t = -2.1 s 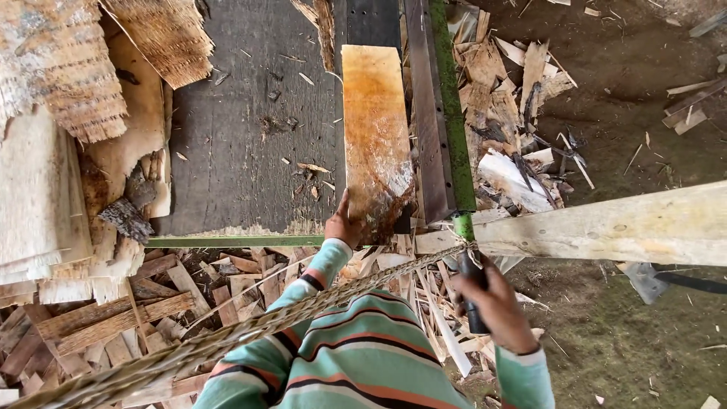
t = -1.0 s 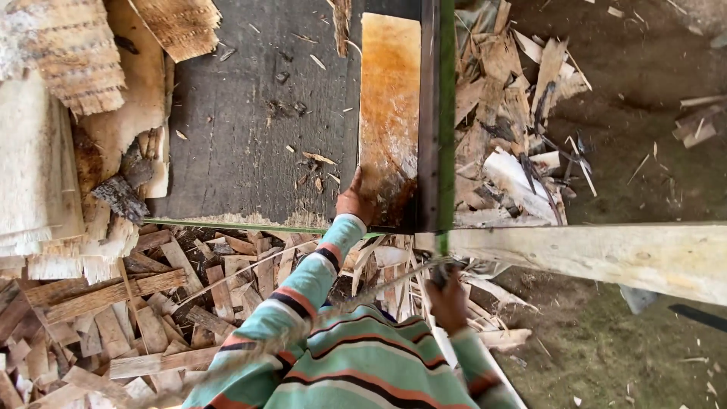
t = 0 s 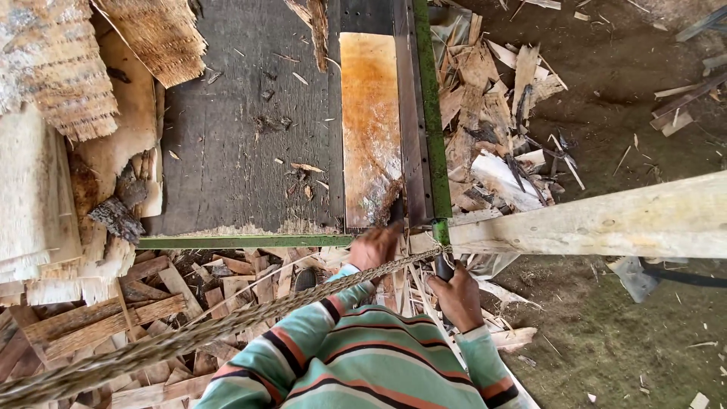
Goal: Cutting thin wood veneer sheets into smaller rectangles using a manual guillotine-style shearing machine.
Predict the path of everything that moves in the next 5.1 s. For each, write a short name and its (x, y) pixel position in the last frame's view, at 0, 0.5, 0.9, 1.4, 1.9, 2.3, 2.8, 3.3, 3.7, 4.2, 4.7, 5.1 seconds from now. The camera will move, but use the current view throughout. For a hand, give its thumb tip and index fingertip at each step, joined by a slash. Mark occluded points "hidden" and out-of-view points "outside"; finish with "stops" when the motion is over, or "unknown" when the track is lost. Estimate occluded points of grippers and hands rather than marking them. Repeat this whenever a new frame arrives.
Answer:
green guillotine blade arm with black handle: (423, 125) (450, 94) (436, 94) (432, 108) (439, 125) (438, 125) (425, 120) stops
orange-stained rectangular veneer strip: (370, 130) (370, 130) (370, 130) (377, 111) (381, 116) (383, 116) (369, 173) (333, 247) (247, 282) (46, 279) (20, 286) outside
left hand: (389, 238)/(396, 220) (532, 309)/(531, 270) (440, 280)/(452, 254) (374, 196)/(334, 176) (390, 198)/(339, 178) (384, 194)/(335, 176) (314, 252)/(319, 251) (295, 320)/(294, 305) (264, 337)/(271, 317) (184, 290)/(193, 281) (193, 282)/(193, 269) (166, 321)/(172, 304)
right hand: (429, 276)/(443, 270) (438, 287)/(451, 277) (440, 293)/(451, 278) (437, 263)/(448, 259) (444, 259)/(446, 263) (446, 259)/(450, 265) (436, 252)/(432, 246) (374, 240)/(371, 242) (337, 218)/(337, 211) (281, 257)/(288, 257) (266, 290)/(261, 278) (277, 274)/(269, 262)

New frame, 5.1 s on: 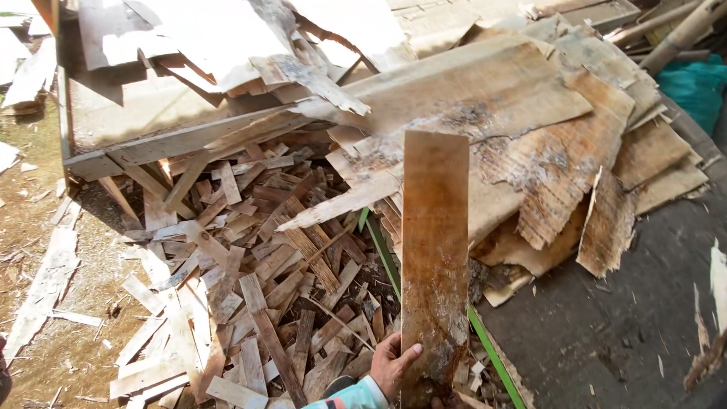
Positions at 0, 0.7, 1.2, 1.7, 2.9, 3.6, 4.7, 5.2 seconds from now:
small jagged tan veneer piece: (605, 222) (605, 222) (605, 222) (605, 222) (546, 373) outside outside outside
left hand: (419, 344)/(422, 335) (374, 259)/(377, 255) (449, 279)/(447, 270) (475, 303)/(478, 288) (503, 370)/(500, 343) outside outside outside
right hand: (433, 387)/(432, 368) (378, 368)/(377, 353) (408, 381)/(409, 376) (518, 282)/(537, 272) outside outside outside outside

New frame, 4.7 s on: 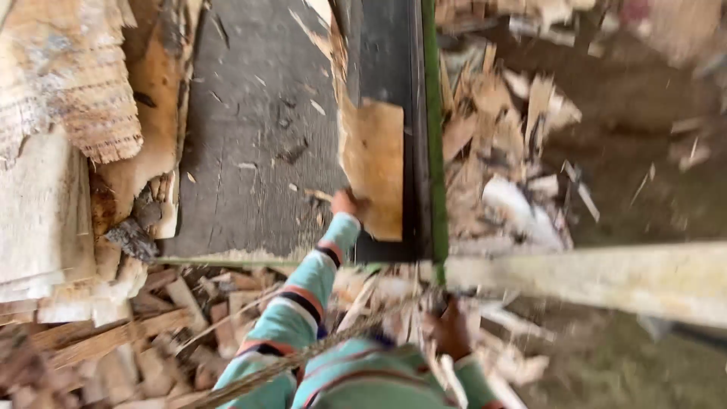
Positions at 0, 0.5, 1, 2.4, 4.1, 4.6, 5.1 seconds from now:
green guillotine blade arm with black handle: (429, 142) (440, 113) (440, 126) (425, 143) (402, 60) stops
small jagged tan veneer piece: (374, 168) (362, 137) (390, 146) (388, 142) hidden hidden hidden
left hand: (365, 192)/(352, 181) (377, 189)/(355, 167) (345, 166)/(346, 163) (377, 173)/(363, 152) (64, 268)/(82, 255) outside outside
right hand: (420, 299)/(439, 281) (447, 297)/(463, 285) (455, 291)/(468, 279) (413, 293)/(430, 276) unknown

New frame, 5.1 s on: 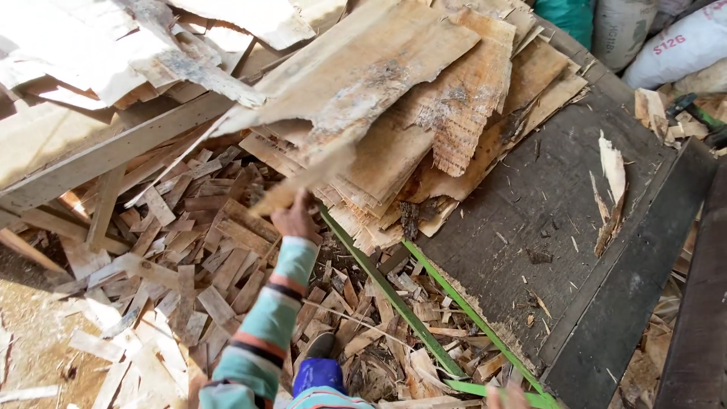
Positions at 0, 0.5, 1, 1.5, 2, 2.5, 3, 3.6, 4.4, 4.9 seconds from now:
large forked veneer sheet with dark knots: (358, 74) (359, 103) (375, 120) (375, 194) (387, 204) (460, 177) (544, 277) (553, 266) stops
left hand: (295, 184)/(294, 192) (364, 274)/(364, 279) (290, 208)/(278, 189) (278, 221)/(275, 224) (303, 209)/(305, 210) (346, 181)/(347, 176) (448, 242)/(443, 221) (429, 307)/(416, 303) (387, 284)/(371, 268) (391, 270)/(381, 264)

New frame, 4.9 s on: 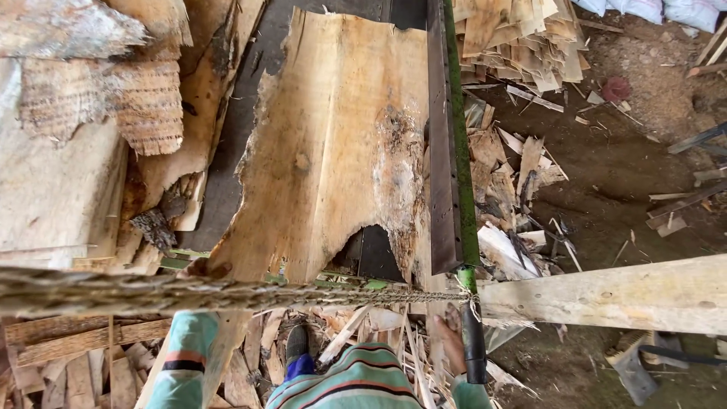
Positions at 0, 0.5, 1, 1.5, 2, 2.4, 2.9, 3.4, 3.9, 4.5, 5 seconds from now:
green guillotine blade arm with black handle: (451, 148) (445, 161) (447, 163) (432, 172) (445, 148) stops
large forked veneer sheet with dark knots: (335, 153) (325, 155) (324, 158) (327, 154) (316, 166) (311, 195) (313, 150) (317, 94) (330, 128) (352, 148) (340, 171)
left hand: (215, 271)/(207, 272) (225, 263)/(207, 263) (226, 265)/(208, 264) (227, 264)/(208, 263) (193, 330)/(182, 326) (172, 356)/(159, 353) (206, 321)/(198, 323) (306, 272)/(309, 269) (268, 239)/(268, 237) (323, 228)/(319, 229) (254, 247)/(238, 242)
right hand: (443, 316)/(460, 304) (452, 331)/(464, 311) (457, 327)/(478, 308) (421, 335)/(437, 324) (421, 314)/(427, 310) (390, 302)/(401, 295) (341, 209)/(343, 203) (209, 90)/(235, 70) (386, 322)/(409, 317) (450, 357)/(448, 350) (462, 321)/(456, 323)

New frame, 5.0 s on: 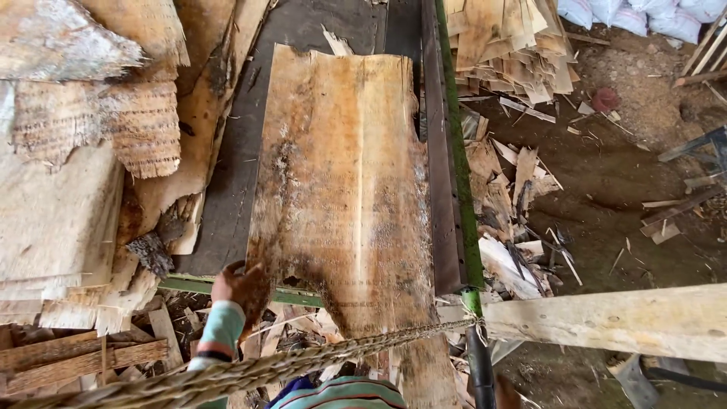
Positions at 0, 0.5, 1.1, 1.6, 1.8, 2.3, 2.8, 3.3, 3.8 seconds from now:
green guillotine blade arm with black handle: (451, 159) (455, 163) (451, 164) (442, 164) (437, 169) (435, 177) (442, 187) stops
large forked veneer sheet with dark knots: (346, 187) (356, 189) (353, 173) (356, 157) (355, 161) (351, 157) (350, 156) (351, 150) (342, 157)
left hand: (262, 268)/(245, 263) (285, 236)/(285, 210) (283, 218)/(274, 204) (284, 176)/(283, 166) (271, 175)/(282, 167) (290, 195)/(278, 181) (286, 196)/(276, 185) (290, 174)/(281, 164) (285, 185)/(274, 183)
right hand: (474, 336)/(468, 337) (463, 353)/(472, 338) (463, 353)/(474, 334) (459, 349)/(468, 333) (452, 346)/(467, 327) (443, 352)/(459, 338) (452, 355)/(470, 339) (443, 333)/(459, 319) (465, 327)/(475, 327)

